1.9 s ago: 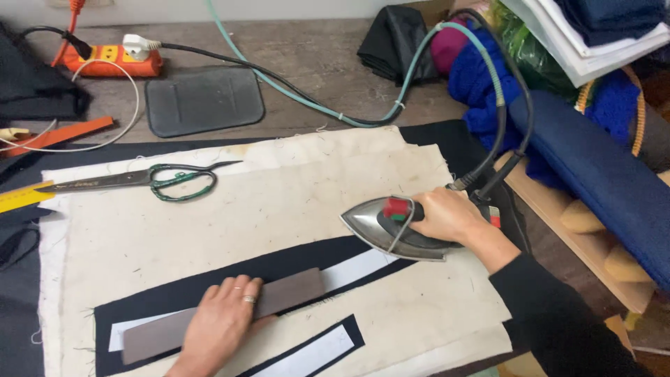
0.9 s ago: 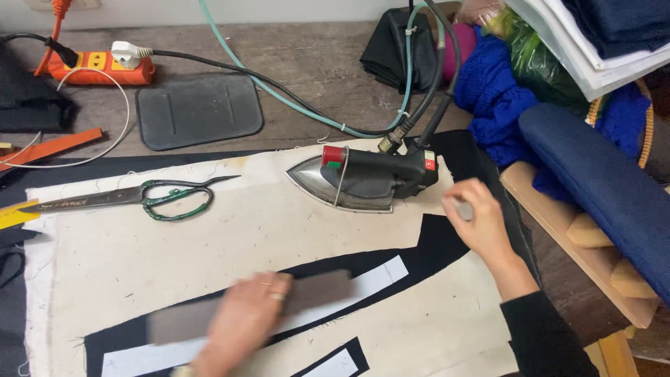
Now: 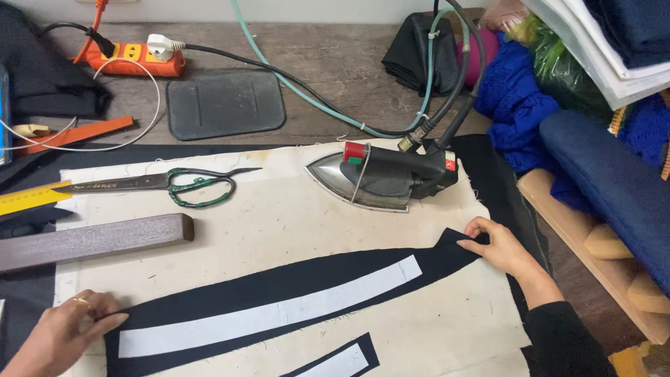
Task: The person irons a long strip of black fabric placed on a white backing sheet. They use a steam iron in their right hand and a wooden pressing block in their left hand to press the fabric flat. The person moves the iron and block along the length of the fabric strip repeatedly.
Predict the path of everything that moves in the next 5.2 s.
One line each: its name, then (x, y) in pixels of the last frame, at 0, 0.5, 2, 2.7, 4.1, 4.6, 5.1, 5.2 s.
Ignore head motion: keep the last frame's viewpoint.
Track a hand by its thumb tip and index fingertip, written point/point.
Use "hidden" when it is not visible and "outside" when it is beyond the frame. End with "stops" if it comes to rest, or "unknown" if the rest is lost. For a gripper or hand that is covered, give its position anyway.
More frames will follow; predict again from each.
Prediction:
steam iron: (379, 176) (379, 176) (369, 255) (372, 257) stops
wooden pressing block: (92, 242) (92, 242) (81, 246) (186, 300) (194, 297) stops
wide pointed black fabric piece with white interfacing: (293, 299) (270, 275) (276, 273) stops
narrow black fabric strip with white interfacing: (337, 361) (337, 361) (337, 361) (337, 361) (337, 361) outside outside (174, 375)
left hand: (121, 321)/(101, 325) (87, 282)/(74, 280) (96, 266)/(83, 230) (201, 318)/(198, 282) (207, 375)/(203, 347) outside outside outside/(53, 356)
right hand: (461, 244)/(467, 238) (481, 201)/(479, 190) (377, 256)/(382, 251) (343, 231)/(381, 244) (399, 322)/(404, 336) (361, 358)/(370, 355) (357, 325)/(365, 322) (387, 308)/(392, 307)

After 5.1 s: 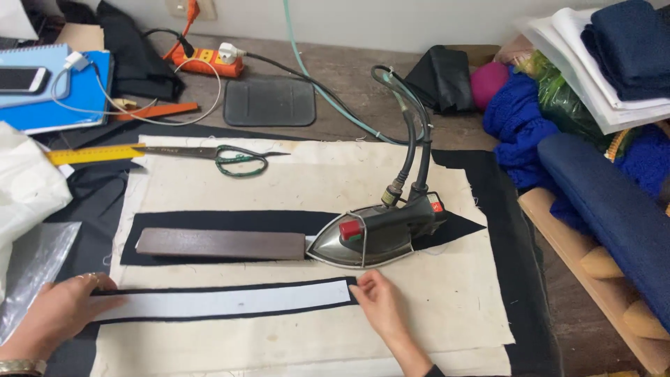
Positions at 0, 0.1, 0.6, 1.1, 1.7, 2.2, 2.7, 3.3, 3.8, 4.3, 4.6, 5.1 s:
left hand: (126, 297)/(114, 299) (125, 288)/(113, 267) (252, 258)/(246, 228) (265, 262)/(250, 233) stops
right hand: (352, 288)/(359, 286) (378, 267)/(382, 267) (353, 204)/(389, 218) (344, 202)/(375, 218) (348, 200)/(376, 210) (347, 201)/(376, 208) (347, 202)/(376, 210) (346, 203)/(375, 208) (347, 202)/(376, 208) (347, 203)/(376, 211) stops

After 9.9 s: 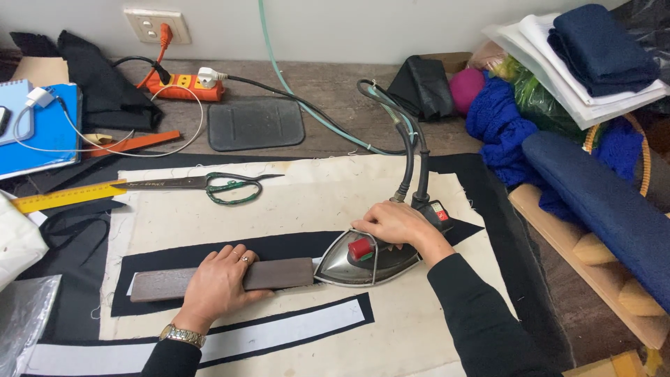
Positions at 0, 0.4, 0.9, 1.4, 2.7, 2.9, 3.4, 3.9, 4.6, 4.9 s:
left hand: (273, 292)/(253, 267) (273, 293)/(253, 265) (273, 292)/(253, 265) (272, 292)/(253, 266) (273, 292)/(254, 266) (273, 292)/(253, 266) (273, 292)/(254, 265) (272, 292)/(254, 265) (267, 292)/(254, 263) (242, 294)/(232, 265)
right hand: (353, 223)/(383, 231) (352, 224)/(384, 228) (353, 223)/(384, 228) (352, 223)/(383, 229) (353, 223)/(383, 228) (353, 223)/(384, 229) (352, 223)/(382, 227) (352, 222)/(383, 228) (378, 270)/(390, 241) (379, 254)/(389, 244)

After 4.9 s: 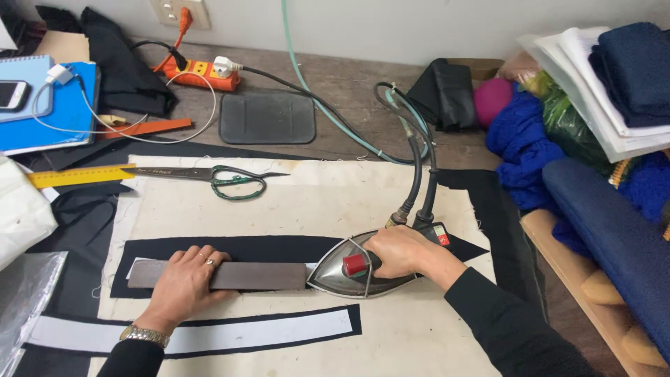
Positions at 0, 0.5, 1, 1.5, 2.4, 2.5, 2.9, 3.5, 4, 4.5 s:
steam iron: (377, 262) (396, 259) (434, 259) (485, 312) (322, 334) (325, 335) (341, 331) stops
wooden pressing block: (217, 275) (218, 275) (271, 278) (333, 266) (344, 265) stops
left hand: (234, 291)/(228, 261) (236, 291)/(234, 262) (293, 293)/(284, 261) (346, 279)/(341, 248) (176, 314)/(178, 306) (187, 309)/(190, 299) (324, 270)/(336, 257) (331, 265)/(346, 253) stops
right hand: (373, 271)/(384, 263) (398, 266)/(404, 260) (436, 262)/(445, 259) (496, 315)/(501, 313) (319, 350)/(320, 340) (324, 353)/(328, 342) (335, 356)/(343, 343) stops

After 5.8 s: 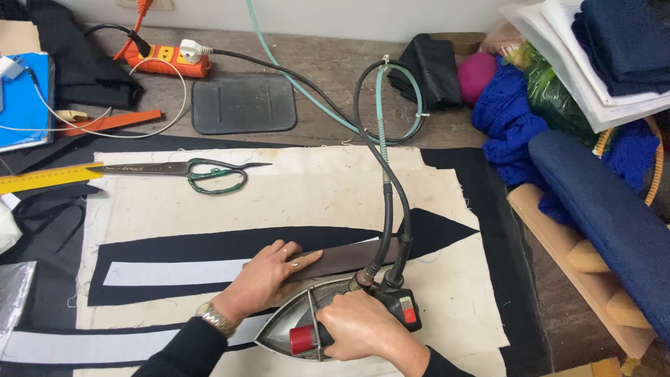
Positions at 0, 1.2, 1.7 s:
wooden pressing block: (325, 263) (305, 252) (346, 256)
left hand: (305, 282)/(322, 251) (282, 278)/(283, 240) (327, 274)/(338, 247)

